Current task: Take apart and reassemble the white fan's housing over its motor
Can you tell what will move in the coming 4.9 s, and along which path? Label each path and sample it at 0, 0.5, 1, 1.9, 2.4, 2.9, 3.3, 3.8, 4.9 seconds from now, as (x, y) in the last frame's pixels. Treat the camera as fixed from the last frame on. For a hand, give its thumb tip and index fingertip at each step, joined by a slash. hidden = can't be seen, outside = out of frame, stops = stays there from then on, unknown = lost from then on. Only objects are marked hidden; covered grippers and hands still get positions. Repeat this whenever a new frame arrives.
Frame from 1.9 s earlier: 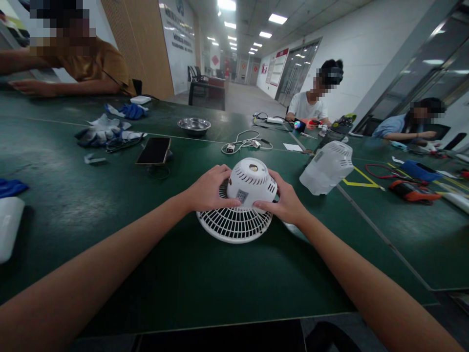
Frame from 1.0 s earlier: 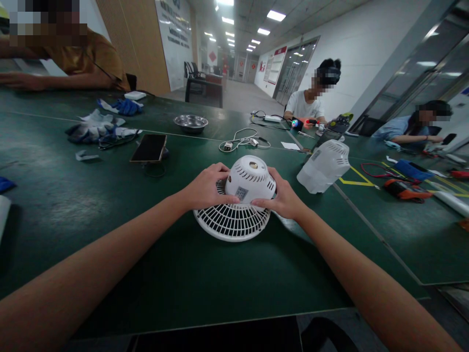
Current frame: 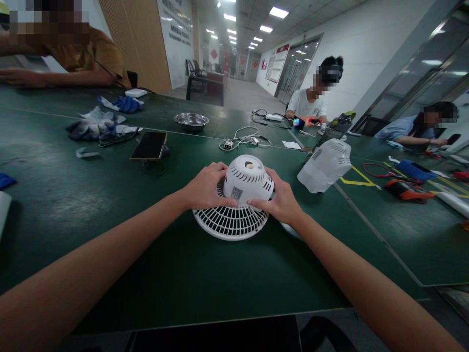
white fan grille with motor: (231, 211) (234, 204) (236, 207) (234, 203) (235, 197) (246, 175) (243, 181) (240, 177) (237, 175)
white vented motor cover: (248, 181) (246, 182) (247, 181) (250, 181) (256, 176) (257, 180) (259, 183) (294, 167) (292, 175)
left hand: (237, 205)/(238, 179) (235, 199)/(239, 158) (240, 209)/(243, 157) (236, 196)/(236, 157) (212, 164)/(219, 164) (221, 174)/(226, 172) (223, 177)/(221, 177) (222, 175)/(218, 175) (219, 173)/(215, 174)
right hand: (247, 203)/(254, 166) (253, 208)/(258, 164) (253, 208)/(255, 164) (249, 208)/(259, 162) (258, 200)/(271, 161) unknown

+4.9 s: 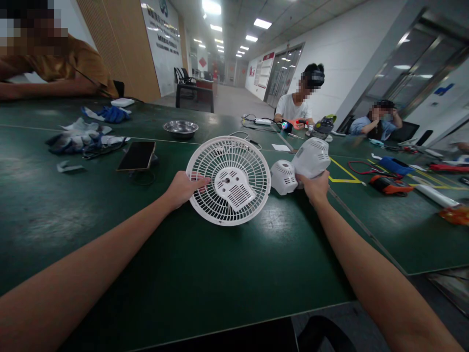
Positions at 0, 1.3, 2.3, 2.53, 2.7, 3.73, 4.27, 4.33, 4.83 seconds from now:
stack of white motor covers: (311, 160) hidden (303, 172) (303, 172) (303, 172) (306, 164) stops
white vented motor cover: hidden hidden (321, 144) (297, 150) (273, 161) (258, 178) stops

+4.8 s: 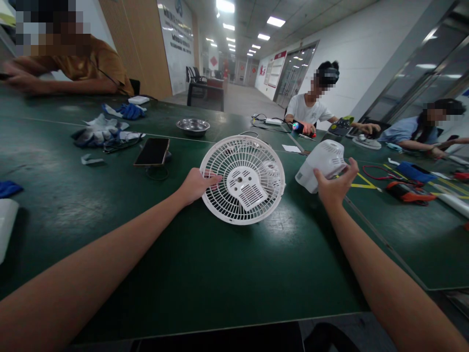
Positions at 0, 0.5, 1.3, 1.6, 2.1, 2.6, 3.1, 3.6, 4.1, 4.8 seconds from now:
white fan grille with motor: (243, 180) (242, 180) (243, 180) (242, 179) (245, 172) (242, 189) (231, 201) (233, 201) stops
white vented motor cover: (271, 177) (271, 177) (271, 177) (271, 177) (271, 177) (271, 177) (271, 177) (271, 177) (271, 169) (248, 175)
left hand: (222, 178)/(219, 182) (222, 178)/(219, 181) (222, 178)/(218, 182) (221, 179)/(219, 181) (203, 155)/(215, 175) (212, 163)/(213, 176) (217, 174)/(222, 176) stops
right hand: (315, 171)/(348, 158) (272, 186)/(282, 165) (260, 186)/(253, 192) (263, 187)/(254, 189) (269, 186)/(268, 189) (272, 190)/(274, 190) (255, 207)/(261, 206) (274, 186)/(286, 165) (288, 169)/(277, 172) (255, 199)/(271, 166)

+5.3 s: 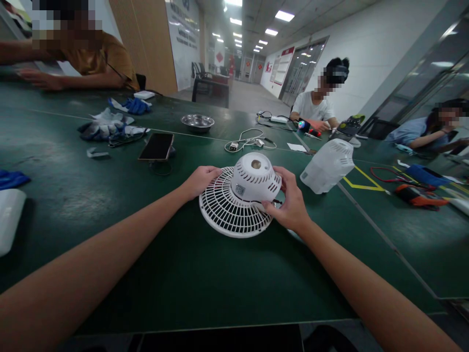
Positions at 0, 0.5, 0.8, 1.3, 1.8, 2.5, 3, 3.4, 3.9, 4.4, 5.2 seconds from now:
white fan grille with motor: (236, 203) (236, 203) (237, 206) (238, 214) (238, 215) (238, 214) (237, 214) (242, 207) (243, 207) (241, 208) (240, 195)
left hand: (223, 170)/(226, 174) (224, 171)/(227, 165) (231, 188)/(242, 171) (242, 204)/(245, 181) (241, 202)/(243, 181) (240, 203)/(243, 182) (240, 208)/(246, 176) (240, 194)/(243, 170) (243, 211)/(243, 155) (245, 213)/(250, 163) (218, 163)/(221, 163)
right hand: (262, 202)/(272, 169) (257, 205)/(270, 168) (259, 206)/(270, 166) (260, 208)/(269, 166) (259, 205)/(267, 166) (258, 204)/(264, 166) (258, 206)/(266, 170) (256, 207)/(271, 166) (263, 208)/(265, 168) (261, 210)/(261, 170) (263, 201)/(276, 162)

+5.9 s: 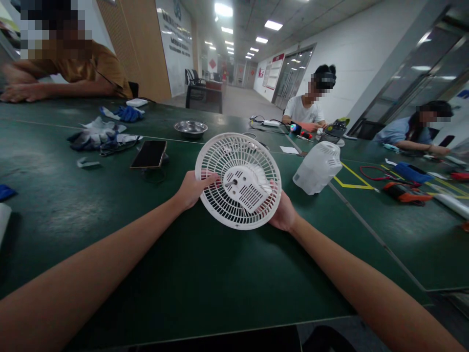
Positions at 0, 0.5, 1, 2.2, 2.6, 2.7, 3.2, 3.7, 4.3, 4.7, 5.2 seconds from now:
stack of white motor covers: (318, 167) (318, 167) (318, 167) (336, 148) (303, 156) (312, 158) (327, 164) (319, 171) stops
white vented motor cover: (254, 186) (258, 189) (290, 173) (287, 182) (287, 182) hidden hidden hidden hidden hidden hidden
white vented motor cover: hidden hidden hidden hidden hidden hidden hidden (341, 150) (274, 175) (266, 177) (266, 177)
right hand: (268, 181)/(251, 189) (264, 185)/(260, 176) (283, 183)/(295, 164) (313, 165)/(338, 162) (289, 174)/(309, 168) (301, 172)/(323, 165) (322, 170)/(344, 164) (329, 168)/(355, 157) (272, 187)/(283, 175) (278, 180)/(282, 173) (260, 187)/(246, 191)

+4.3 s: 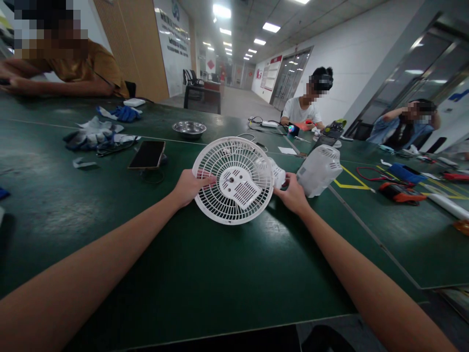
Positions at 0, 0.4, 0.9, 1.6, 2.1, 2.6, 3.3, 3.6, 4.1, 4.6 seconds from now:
white fan grille with motor: (233, 181) (233, 180) (234, 180) (240, 175) (227, 198) (227, 203) (228, 202) (228, 203) (228, 206) (227, 207)
white vented motor cover: (273, 175) (265, 177) (265, 177) (265, 177) (265, 177) (265, 177) (269, 172) (262, 166) (240, 184) (241, 183)
left hand: (216, 179)/(213, 176) (216, 179)/(214, 176) (216, 179)/(214, 177) (198, 158)/(210, 173) (203, 165)/(215, 175) (214, 175)/(218, 178) (214, 175)/(216, 171) (215, 175)/(216, 171) (215, 175)/(217, 172) (217, 184)/(226, 175)
right hand: (270, 187)/(281, 175) (276, 180)/(280, 173) (258, 186)/(244, 191) (265, 186)/(261, 189) (254, 205)/(262, 201) (262, 196)/(266, 187) (273, 180)/(280, 171) (275, 176)/(278, 166) (253, 203)/(264, 171) (251, 204)/(258, 171)

